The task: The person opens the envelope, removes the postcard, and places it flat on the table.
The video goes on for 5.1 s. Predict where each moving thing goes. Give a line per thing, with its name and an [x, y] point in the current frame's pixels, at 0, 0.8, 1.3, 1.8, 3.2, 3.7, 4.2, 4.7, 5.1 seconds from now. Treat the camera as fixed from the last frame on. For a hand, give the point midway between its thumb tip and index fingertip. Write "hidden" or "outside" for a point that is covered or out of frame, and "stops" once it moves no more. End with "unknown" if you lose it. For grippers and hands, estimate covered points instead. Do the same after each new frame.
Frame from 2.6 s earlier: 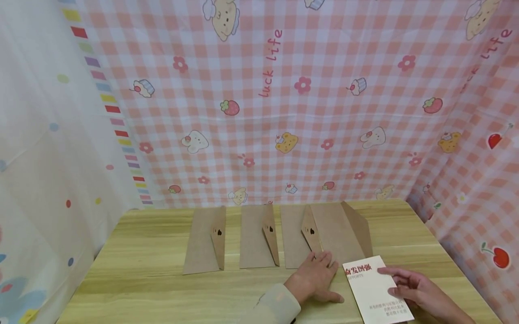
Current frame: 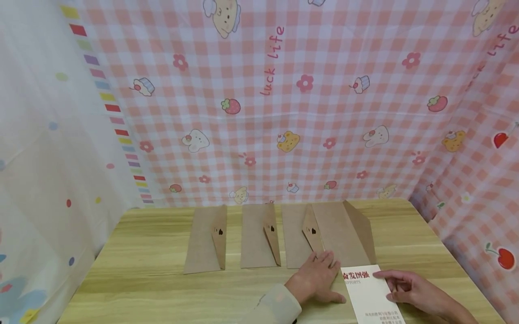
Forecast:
white postcard with red lettering: [371, 300] [367, 299] [363, 299] [361, 311] stops
right hand: [374, 279] [374, 278] [374, 277] [375, 274] [337, 247] [322, 238] [315, 231] [307, 233] [304, 234]

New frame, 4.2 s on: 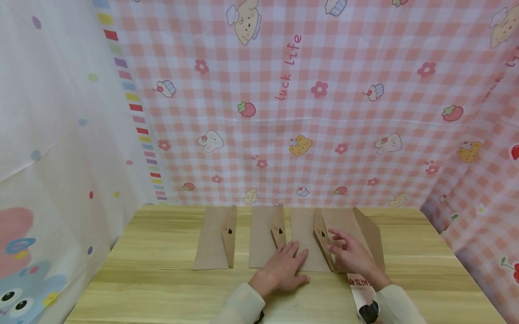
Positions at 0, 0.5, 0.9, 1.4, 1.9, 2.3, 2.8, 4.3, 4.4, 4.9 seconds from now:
right hand: [323, 235] [316, 236] [312, 237] [314, 238] [312, 236] [314, 236] [318, 234] [328, 234] [327, 233] [324, 237]

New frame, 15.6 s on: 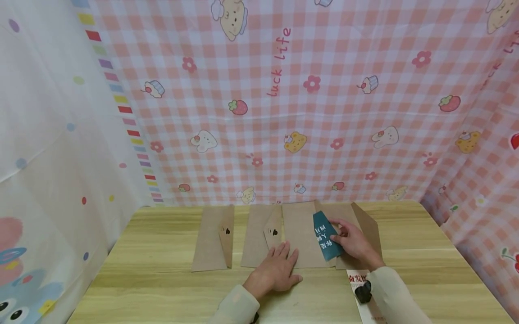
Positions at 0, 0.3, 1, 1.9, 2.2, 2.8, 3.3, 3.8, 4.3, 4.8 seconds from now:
teal postcard with white lettering: [325, 237] [325, 236] [326, 237] [328, 237] [330, 237] [332, 237] [333, 237] [335, 237] stops
right hand: [326, 226] [326, 225] [328, 228] [332, 227] [333, 228] [335, 228] [336, 228] [338, 227] stops

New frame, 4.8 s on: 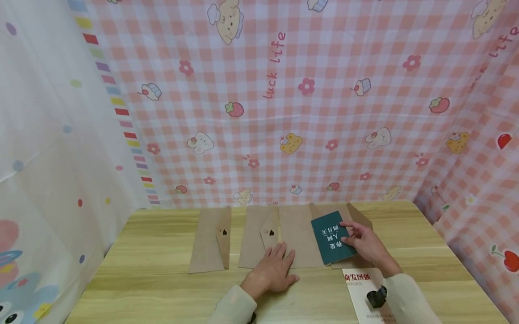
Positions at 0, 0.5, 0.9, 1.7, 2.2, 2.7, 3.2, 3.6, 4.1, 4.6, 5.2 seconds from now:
teal postcard with white lettering: [333, 238] [335, 238] [337, 240] [340, 243] [344, 245] [342, 252] [342, 257] [340, 262] [339, 272] [335, 280] [329, 289]
right hand: [336, 227] [338, 228] [341, 230] [343, 233] [345, 235] [344, 240] [343, 244] [341, 249] [341, 252] [337, 261] [332, 273]

